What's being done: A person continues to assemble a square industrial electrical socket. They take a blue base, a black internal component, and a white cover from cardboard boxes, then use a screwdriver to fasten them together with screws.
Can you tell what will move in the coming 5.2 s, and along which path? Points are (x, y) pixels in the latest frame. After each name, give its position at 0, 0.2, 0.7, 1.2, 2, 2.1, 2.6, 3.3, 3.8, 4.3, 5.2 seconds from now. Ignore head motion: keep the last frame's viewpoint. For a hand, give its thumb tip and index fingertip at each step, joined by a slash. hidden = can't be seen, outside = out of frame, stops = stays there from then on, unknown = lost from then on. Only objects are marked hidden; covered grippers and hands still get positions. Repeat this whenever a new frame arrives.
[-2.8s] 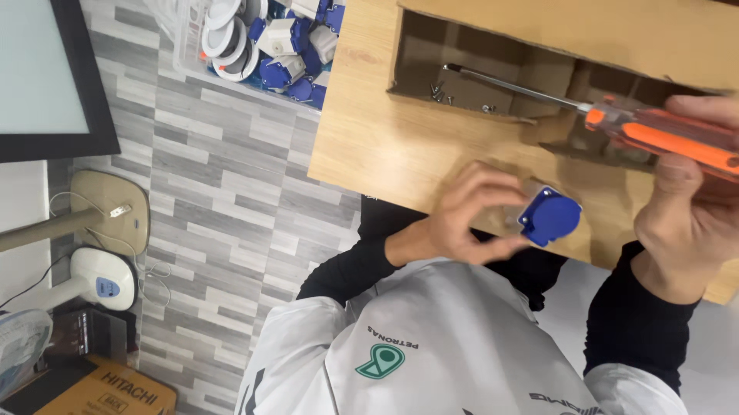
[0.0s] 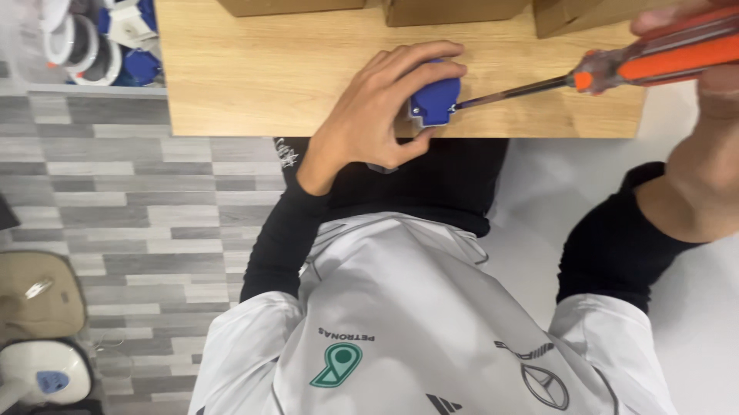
orange-handled screwdriver: (618, 69) (614, 70) (593, 58) (603, 40) (623, 73) (620, 73) (623, 40) (607, 80) (607, 57) (625, 52) (592, 61)
left hand: (429, 134)/(462, 73) (430, 135)/(459, 75) (441, 131)/(458, 73) (441, 131)/(461, 71) (445, 126)/(463, 67) stops
right hand: (727, 79)/(639, 68) (736, 63)/(667, 91) (609, 56)/(625, 45) (550, 11)/(667, 18) (626, 81)/outside (608, 95)/outside (514, 93)/outside (601, 91)/outside (518, 96)/outside (622, 71)/outside (528, 71)/outside

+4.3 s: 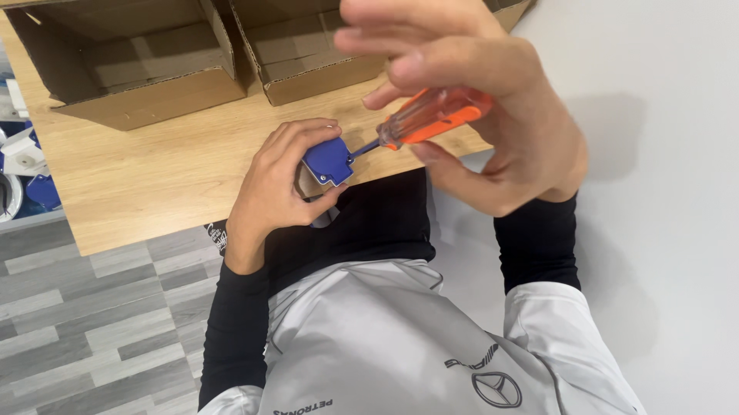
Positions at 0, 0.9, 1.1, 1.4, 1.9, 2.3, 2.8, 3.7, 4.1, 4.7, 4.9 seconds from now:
orange-handled screwdriver: (406, 124) (399, 128) (404, 131) (406, 135) (402, 139) (409, 136) (411, 115) (403, 132) (395, 127) (396, 127) (404, 129)
right hand: (424, 130)/(402, 73) (364, 142)/(402, 56) (359, 179)/(403, 69) (425, 138)/(404, 68) (381, 137)/(415, 88) (347, 175)/(416, 71) (410, 114)/(419, 26) (407, 130)/(387, 64) (390, 130)/(394, 57) (341, 166)/(387, 62) (338, 182)/(398, 63)

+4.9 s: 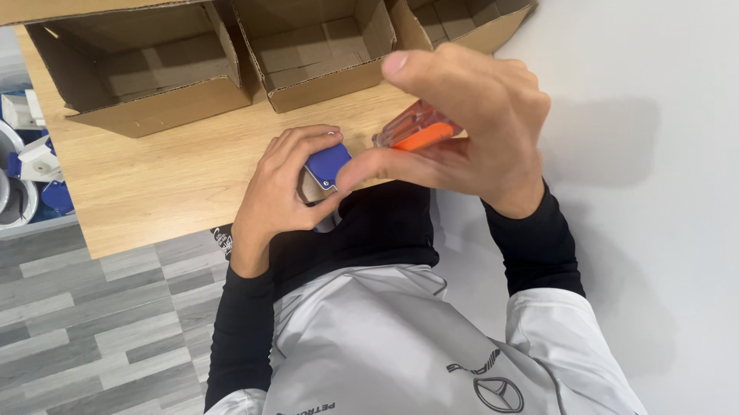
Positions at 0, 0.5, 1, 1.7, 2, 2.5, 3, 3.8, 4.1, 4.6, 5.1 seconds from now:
orange-handled screwdriver: (402, 133) (403, 132) (397, 117) (392, 110) (392, 108) (519, 140) (429, 146) (401, 168) (407, 172) (409, 199) (407, 172)
assembled blue and white socket: (327, 166) (330, 166) (330, 166) (330, 169) (330, 170) (326, 173) (323, 159) (342, 163) (346, 170) (347, 186) (339, 165)
left hand: (342, 190)/(339, 142) (349, 188)/(341, 138) (354, 193)/(340, 140) (355, 196)/(340, 142) (355, 197)/(339, 141) (352, 200)/(336, 145) (333, 191)/(293, 138) (337, 231)/(285, 120) (327, 216)/(301, 133) (349, 215)/(319, 155) (331, 185)/(325, 168)
right hand: (339, 185)/(396, 69) (418, 125)/(407, 67) (366, 161)/(410, 56) (351, 131)/(414, 39) (350, 132)/(421, 35) (457, 107)/outside (415, 114)/(388, 79) (361, 193)/(354, 128) (366, 199)/(361, 133) (374, 200)/(359, 187) (374, 182)/(371, 96)

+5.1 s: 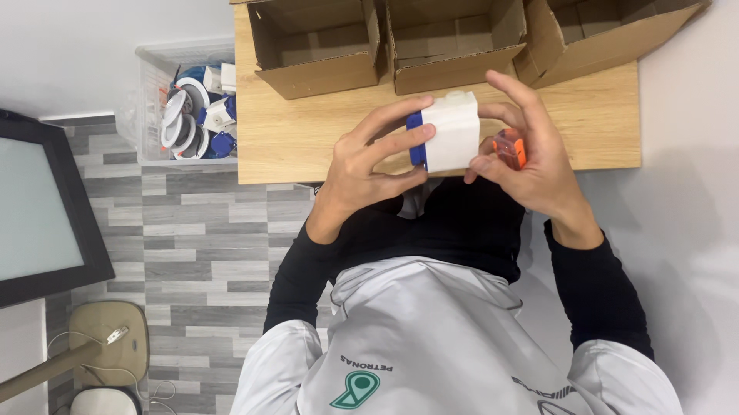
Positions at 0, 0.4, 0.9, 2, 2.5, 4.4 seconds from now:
orange-handled screwdriver: (509, 151) (508, 148) (504, 153) (479, 173) (511, 140) (507, 127)
assembled blue and white socket: (445, 134) (448, 135) (447, 127) (440, 129) (447, 137) (175, 126)
left hand: (432, 155)/(432, 131) (425, 147)/(438, 137) (433, 193)/(420, 85) (427, 139)/(423, 85) (434, 170)/(423, 129) (159, 119)/(143, 118)
right hand: (473, 154)/(490, 75) (463, 158)/(474, 97) (457, 161)/(478, 107) (468, 146)/(456, 148) (473, 150)/(479, 83) (477, 121)/(501, 115)

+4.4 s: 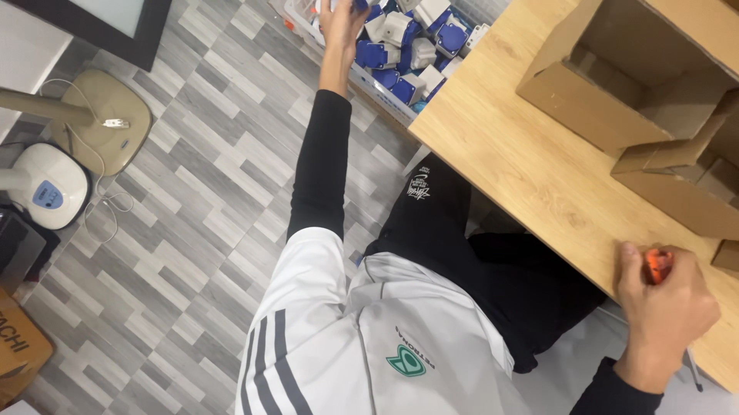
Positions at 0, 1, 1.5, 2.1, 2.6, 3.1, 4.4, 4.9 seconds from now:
orange-handled screwdriver: (662, 274) (687, 289) (722, 302) (735, 299) outside outside stops
blue socket base with black core: hidden hidden (717, 23) outside outside outside (616, 239) (614, 241)
right hand: (636, 244)/(662, 259) (647, 243)/(653, 238) (629, 246)/(656, 234) (643, 243)/(668, 233) (649, 244)/(672, 235) outside unknown

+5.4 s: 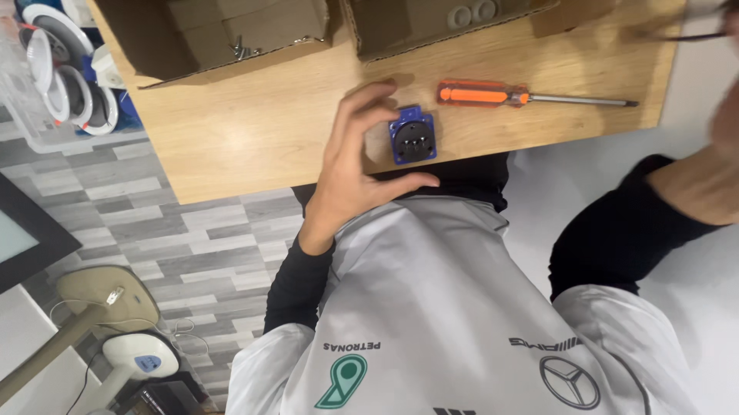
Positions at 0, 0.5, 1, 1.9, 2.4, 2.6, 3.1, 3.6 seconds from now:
black square gasket: (699, 32) (440, 118) (423, 130) (418, 123) stops
left hand: (440, 180)/(399, 110) (419, 163)/(410, 155) (407, 166)/(398, 149) (405, 148)/(402, 139) (398, 137)/(407, 141) (403, 142)/(409, 144) (399, 150)/(410, 150) (402, 145)/(406, 148)
right hand: (722, 31)/(703, 35) (441, 111)/(473, 89) (450, 121)/(446, 120) (437, 135)/(440, 139) stops

